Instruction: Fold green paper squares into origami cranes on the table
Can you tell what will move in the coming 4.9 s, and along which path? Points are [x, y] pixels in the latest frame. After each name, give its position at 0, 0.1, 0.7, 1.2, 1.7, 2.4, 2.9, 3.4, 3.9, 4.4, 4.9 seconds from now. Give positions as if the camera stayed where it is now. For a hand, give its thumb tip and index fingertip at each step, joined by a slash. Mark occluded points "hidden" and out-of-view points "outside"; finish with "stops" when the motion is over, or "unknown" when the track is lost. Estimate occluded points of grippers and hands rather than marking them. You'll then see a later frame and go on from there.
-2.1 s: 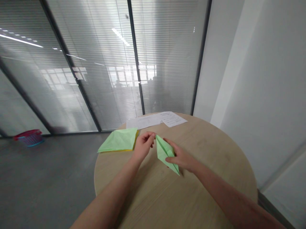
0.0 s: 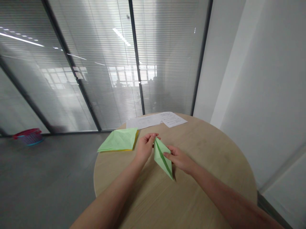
green folded origami paper: [163, 156] [163, 157] [164, 154] [163, 157] [161, 157] [167, 154] [168, 155] [171, 149] [172, 153] [177, 147] [184, 141]
left hand: [156, 133]/[158, 136] [156, 133]/[158, 135] [160, 136]/[160, 135] [160, 137]/[158, 139] [159, 136]/[159, 138] [164, 141]/[165, 145] [166, 143]/[164, 151] [168, 143]/[166, 152] [171, 146]/[169, 154] [176, 158]/[174, 166] [173, 161]/[171, 170]
right hand: [162, 153]/[159, 151] [162, 154]/[159, 153] [164, 150]/[162, 152] [164, 151]/[166, 154] [164, 151]/[164, 156] [168, 144]/[168, 152] [169, 144]/[171, 152] [173, 140]/[172, 146] [174, 138]/[169, 140] [181, 134]/[176, 134] [190, 131]/[186, 130]

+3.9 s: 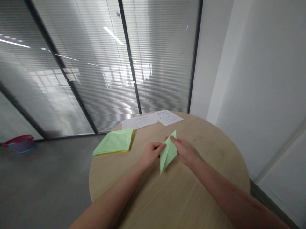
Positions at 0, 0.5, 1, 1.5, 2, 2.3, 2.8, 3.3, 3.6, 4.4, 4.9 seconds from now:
green folded origami paper: [168, 151] [173, 145] [180, 138] [170, 152] [168, 152] [166, 158] [164, 159] [159, 153] [152, 145] [150, 142] [159, 154]
left hand: [167, 145]/[165, 152] [172, 156]/[171, 164] [169, 159]/[167, 168] [166, 146]/[165, 153] [165, 146]/[164, 150] [164, 145]/[163, 150] [163, 142]/[162, 149] [154, 136]/[154, 143] [144, 132]/[145, 138] [140, 130]/[141, 137] [156, 136]/[155, 143]
right hand: [170, 136]/[165, 139] [176, 132]/[171, 133] [186, 128]/[182, 128] [169, 137]/[165, 139] [171, 136]/[169, 140] [167, 140]/[166, 144] [164, 146]/[164, 149] [163, 149]/[164, 152] [162, 150]/[164, 152] [165, 166]/[167, 169] [163, 148]/[163, 152]

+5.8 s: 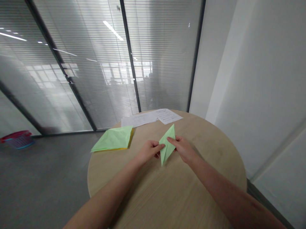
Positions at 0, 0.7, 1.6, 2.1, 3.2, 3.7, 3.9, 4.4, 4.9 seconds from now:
green folded origami paper: [167, 144] [175, 136] [174, 138] [163, 159] [161, 156] [166, 144] [164, 138] [161, 144] [160, 143]
left hand: [166, 145]/[162, 153] [162, 145]/[162, 150] [159, 142]/[159, 145] [160, 140]/[161, 144] [156, 136]/[154, 140] [163, 143]/[158, 151] [161, 140]/[158, 147] [160, 141]/[161, 143] [160, 140]/[160, 142]
right hand: [167, 138]/[167, 143] [176, 131]/[174, 133] [174, 133]/[172, 136] [159, 153]/[161, 156] [159, 154]/[159, 157] [165, 142]/[166, 145] [166, 140]/[165, 140] stops

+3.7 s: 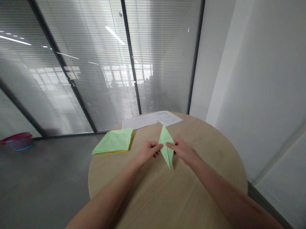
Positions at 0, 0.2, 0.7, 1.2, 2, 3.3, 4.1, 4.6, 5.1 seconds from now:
green folded origami paper: [166, 146] [165, 141] [161, 146] [161, 145] [161, 147] [161, 151] [157, 148] stops
left hand: [164, 145]/[159, 153] [162, 142]/[159, 149] [161, 143]/[161, 146] [161, 142]/[161, 145] [163, 144]/[162, 144] [160, 142]/[159, 145] [154, 137]/[153, 143] [153, 137]/[153, 141] [154, 138]/[153, 144]
right hand: [166, 144]/[166, 148] [166, 142]/[166, 143] [165, 144]/[164, 142] [167, 143]/[166, 142] [166, 144]/[164, 144] [160, 151]/[162, 151] [162, 152]/[166, 156] [164, 146]/[163, 150] [163, 155]/[167, 158]

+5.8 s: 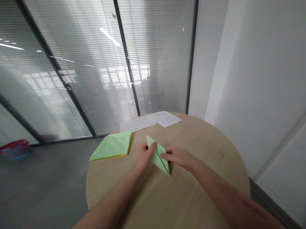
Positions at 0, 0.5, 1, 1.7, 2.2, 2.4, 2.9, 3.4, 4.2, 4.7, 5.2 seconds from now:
green folded origami paper: [159, 155] [158, 159] [158, 159] [163, 146] [165, 147] [166, 146] [165, 146] [162, 148] [165, 149] [165, 155] [168, 147]
left hand: [157, 143]/[155, 150] [160, 146]/[158, 152] [160, 145]/[160, 150] [158, 147]/[156, 145] [159, 144]/[159, 146] [159, 145]/[161, 146] [161, 147]/[159, 147] [160, 146]/[158, 147] [162, 150]/[163, 139] [161, 145]/[160, 151] [165, 153]/[160, 159]
right hand: [159, 156]/[159, 159] [157, 159]/[160, 161] [158, 159]/[160, 162] [163, 148]/[165, 150] [164, 147]/[166, 150] [164, 146]/[167, 150] [163, 148]/[165, 151] [162, 150]/[164, 153] [163, 149]/[165, 153] [162, 156]/[167, 158] [166, 145]/[169, 149]

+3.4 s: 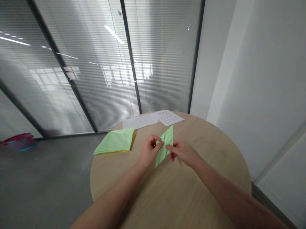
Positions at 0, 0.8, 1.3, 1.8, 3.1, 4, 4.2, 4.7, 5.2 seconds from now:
green folded origami paper: [165, 145] [167, 146] [167, 152] [171, 144] [165, 138] [162, 143] stops
left hand: [162, 143]/[161, 143] [164, 147]/[165, 137] [164, 142]/[163, 147] [168, 150]/[162, 155] [165, 145]/[164, 138] [165, 142]/[165, 143] [165, 143]/[166, 144] [165, 142]/[166, 145] [164, 140]/[165, 146]
right hand: [165, 147]/[166, 149] [166, 146]/[167, 150] [165, 152]/[169, 155] [168, 142]/[171, 146] [168, 142]/[165, 141] [169, 143]/[169, 138] [168, 143]/[169, 140] [167, 143]/[167, 144] [166, 144]/[167, 142]

